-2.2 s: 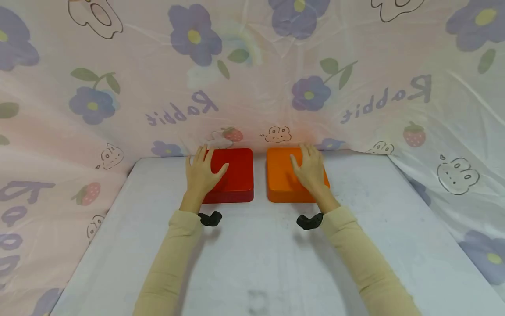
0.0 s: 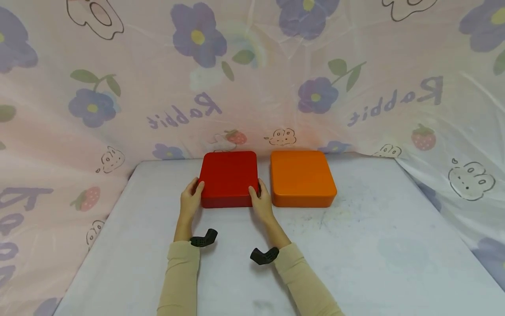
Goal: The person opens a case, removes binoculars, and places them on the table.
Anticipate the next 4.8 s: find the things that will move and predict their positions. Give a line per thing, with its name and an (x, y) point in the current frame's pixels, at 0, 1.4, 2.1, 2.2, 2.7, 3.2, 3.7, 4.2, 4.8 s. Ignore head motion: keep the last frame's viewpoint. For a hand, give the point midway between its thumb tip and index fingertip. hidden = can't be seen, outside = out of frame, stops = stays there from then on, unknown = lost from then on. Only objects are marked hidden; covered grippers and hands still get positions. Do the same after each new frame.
red square lid: (229, 174) (228, 173) (226, 169) (225, 168) (225, 170) (223, 172) (220, 178) (215, 183) (207, 191)
left hand: (201, 180) (200, 182) (196, 177) (195, 176) (193, 176) (192, 179) (188, 182) (183, 185) (174, 192)
right hand: (257, 183) (258, 181) (256, 176) (255, 176) (255, 177) (256, 179) (252, 184) (249, 190) (241, 200)

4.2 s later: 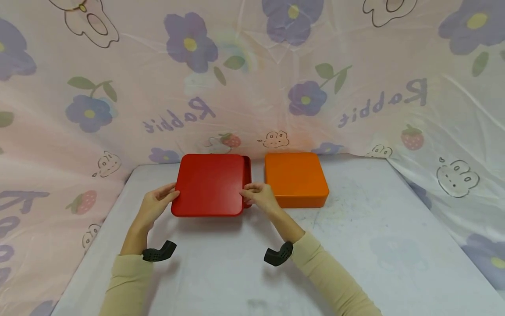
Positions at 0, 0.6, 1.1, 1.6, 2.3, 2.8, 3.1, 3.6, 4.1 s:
red square lid: (209, 184) (201, 193) (193, 203) (185, 212) (176, 219) (172, 222) (169, 225) (164, 229) (159, 234)
left hand: (178, 187) (169, 195) (160, 203) (152, 211) (142, 219) (138, 221) (136, 224) (131, 226) (127, 231)
right hand: (243, 191) (235, 200) (226, 211) (217, 220) (209, 229) (205, 232) (201, 235) (197, 238) (192, 243)

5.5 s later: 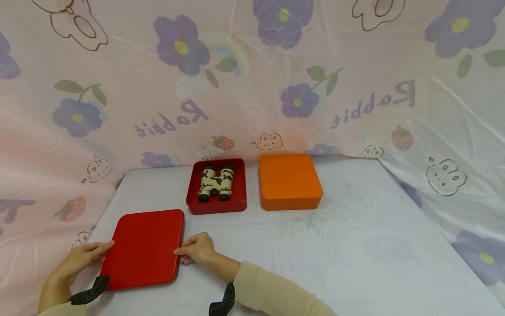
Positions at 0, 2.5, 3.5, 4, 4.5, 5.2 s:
left hand: (110, 247) (113, 250) (114, 250) (114, 250) (111, 242) (120, 227)
right hand: (177, 255) (174, 254) (174, 255) (175, 255) (177, 251) (184, 239)

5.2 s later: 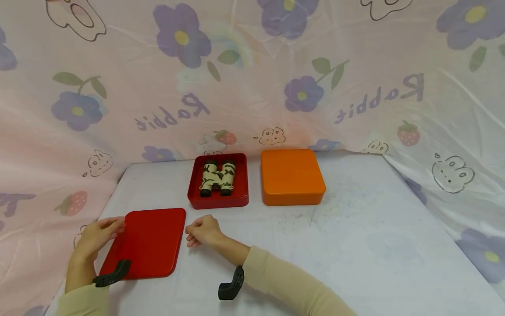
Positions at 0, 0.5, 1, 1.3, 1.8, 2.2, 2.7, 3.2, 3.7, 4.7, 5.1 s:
left hand: (122, 221) (140, 208) (154, 199) (161, 193) (174, 182) (181, 175) (193, 171) (197, 170) (200, 168) (206, 169) (205, 170)
right hand: (185, 234) (189, 227) (203, 212) (211, 201) (223, 183) (229, 175) (234, 172) (236, 170) (234, 170) (233, 170) (230, 171)

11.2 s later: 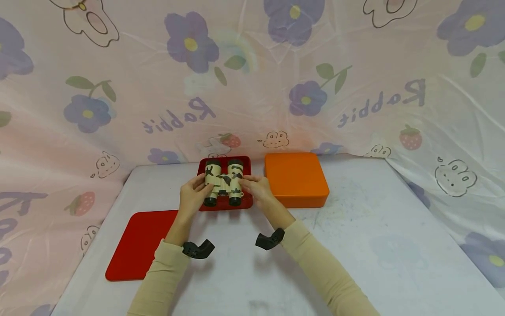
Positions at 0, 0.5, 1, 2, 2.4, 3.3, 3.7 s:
camouflage binoculars: (223, 183) (227, 187) (227, 190) (225, 197) (224, 201) (223, 210) (222, 214)
left hand: (210, 179) (211, 184) (212, 187) (209, 194) (208, 198) (207, 206) (206, 210)
right hand: (242, 178) (245, 182) (245, 185) (244, 192) (244, 195) (243, 207) (242, 211)

